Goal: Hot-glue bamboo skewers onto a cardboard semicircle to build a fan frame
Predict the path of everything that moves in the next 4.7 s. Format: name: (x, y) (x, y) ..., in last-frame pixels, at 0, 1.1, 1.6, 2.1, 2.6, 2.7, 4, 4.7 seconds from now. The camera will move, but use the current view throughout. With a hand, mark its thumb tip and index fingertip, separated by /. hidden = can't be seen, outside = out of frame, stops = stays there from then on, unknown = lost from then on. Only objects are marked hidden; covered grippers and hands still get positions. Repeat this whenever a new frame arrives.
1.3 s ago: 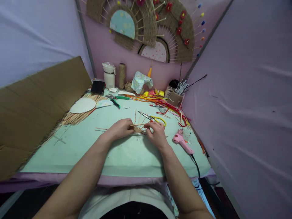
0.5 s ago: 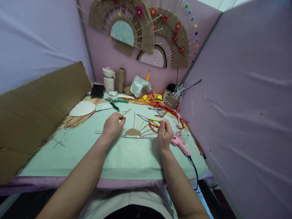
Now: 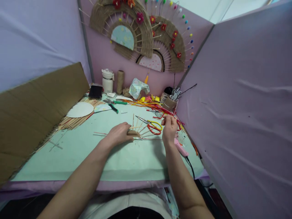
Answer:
green-handled pruning shears: (113, 104) (110, 97) (107, 118) (109, 125) (111, 126) (110, 126) (115, 125) (115, 123)
bunch of bamboo skewers: (134, 128) (134, 129) (135, 130) (136, 131) (136, 131) (136, 132) (114, 119) (114, 119)
left hand: (133, 138)/(131, 132) (131, 140)/(132, 132) (131, 139)/(132, 132) (131, 140)/(132, 134) (132, 141)/(132, 134) (133, 141)/(132, 134) (114, 124)/(113, 122) (113, 128)/(111, 125)
right hand: (168, 114)/(162, 117) (118, 106)/(119, 103) (122, 119)/(121, 115) (123, 123)/(121, 120) (123, 124)/(123, 123) (122, 124)/(123, 123) (127, 124)/(124, 123) (126, 121)/(124, 120)

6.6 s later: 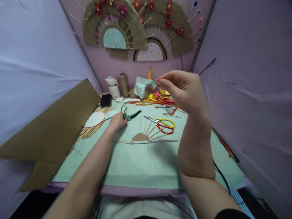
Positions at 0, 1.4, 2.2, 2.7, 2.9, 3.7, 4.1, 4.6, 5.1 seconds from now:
bunch of bamboo skewers: (125, 112) (139, 138) (138, 137) (138, 137) (137, 136) (137, 135) (137, 135) (137, 135) (118, 126)
left hand: (126, 120)/(124, 116) (135, 138)/(139, 139) (136, 138)/(139, 139) (136, 138)/(138, 140) (136, 138)/(138, 139) (135, 138)/(138, 138) (135, 138)/(138, 138) (135, 138)/(138, 138) (123, 123)/(125, 125)
right hand: (158, 80)/(157, 84) (150, 136)/(145, 138) (149, 137)/(145, 139) (151, 135)/(146, 133) (151, 135)/(146, 134) (149, 136)/(145, 135) (148, 137)/(143, 136) (148, 134)/(143, 132) (159, 119)/(160, 122)

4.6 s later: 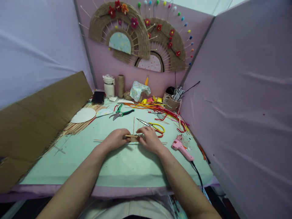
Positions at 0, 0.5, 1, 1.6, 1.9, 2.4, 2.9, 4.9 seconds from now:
bunch of bamboo skewers: (130, 136) (115, 125) (125, 117) (124, 119) (127, 120) (125, 120) (127, 119) (251, 182)
left hand: (128, 139)/(130, 139) (121, 122)/(122, 124) (132, 118)/(132, 121) (131, 118)/(133, 118) (129, 119)/(132, 119) (133, 120)/(134, 121) (131, 120)/(132, 121) (251, 190)/(242, 189)
right hand: (141, 136)/(137, 133) (155, 122)/(155, 125) (145, 114)/(145, 118) (135, 118)/(133, 119) (133, 120)/(130, 119) (134, 120)/(133, 119) (133, 120)/(132, 120) (133, 121)/(133, 123)

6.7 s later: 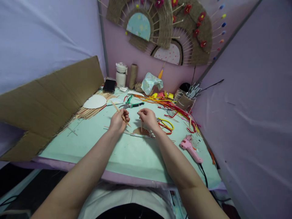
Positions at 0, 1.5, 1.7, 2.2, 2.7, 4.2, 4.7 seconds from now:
bunch of bamboo skewers: (121, 114) (122, 114) (122, 114) (126, 112) (120, 113) (122, 112) (127, 112)
single bamboo skewer: (141, 121) (134, 117) (134, 117) (134, 118) (134, 118) (137, 117) (137, 117)
left hand: (123, 107)/(125, 110) (125, 109)/(127, 111) (125, 109)/(127, 111) (129, 108)/(135, 108) (121, 107)/(125, 109) (124, 108)/(129, 109) (132, 109)/(137, 108)
right hand: (137, 112)/(139, 114) (137, 122)/(139, 124) (136, 122)/(139, 125) (134, 117)/(132, 118) (135, 119)/(137, 120) (143, 111)/(141, 114) (132, 118)/(131, 121)

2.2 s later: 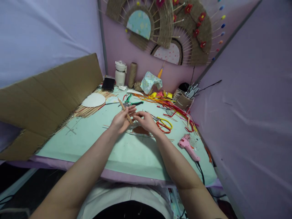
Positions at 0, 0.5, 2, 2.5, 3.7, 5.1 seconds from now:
bunch of bamboo skewers: (125, 111) (119, 112) (122, 111) (127, 111) (114, 111) (116, 111)
left hand: (128, 107)/(134, 107) (120, 106)/(124, 108) (124, 107)/(129, 108) (132, 108)/(137, 107) (115, 105)/(121, 105) (117, 104)/(121, 104)
right hand: (133, 116)/(132, 118) (134, 118)/(136, 120) (142, 110)/(140, 113) (131, 117)/(130, 120) (135, 119)/(136, 121) (139, 112)/(140, 116)

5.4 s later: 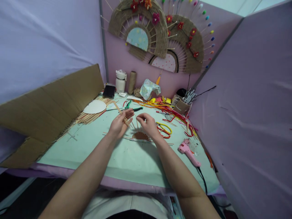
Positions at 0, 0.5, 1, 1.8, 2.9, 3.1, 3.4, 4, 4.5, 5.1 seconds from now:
bunch of bamboo skewers: (123, 117) (126, 120) (114, 117) (110, 116) (127, 119) (120, 119) (102, 115) (102, 115) (103, 114) (105, 115)
single bamboo skewer: hidden (132, 114) (126, 125) stops
single bamboo skewer: hidden hidden hidden hidden (129, 120) (130, 116) (123, 126) stops
left hand: (124, 110)/(131, 109) (125, 111)/(132, 109) (110, 108)/(117, 107) (109, 109)/(115, 107) (126, 108)/(134, 110) (113, 108)/(122, 108) (96, 107)/(106, 107) (98, 108)/(107, 107) (99, 107)/(108, 107) (101, 108)/(110, 108)
right hand: (138, 117)/(137, 118) (135, 119)/(133, 121) (133, 129)/(131, 131) (134, 128)/(132, 130) (130, 122)/(129, 124) (133, 121)/(131, 123) (132, 129)/(131, 131) stops

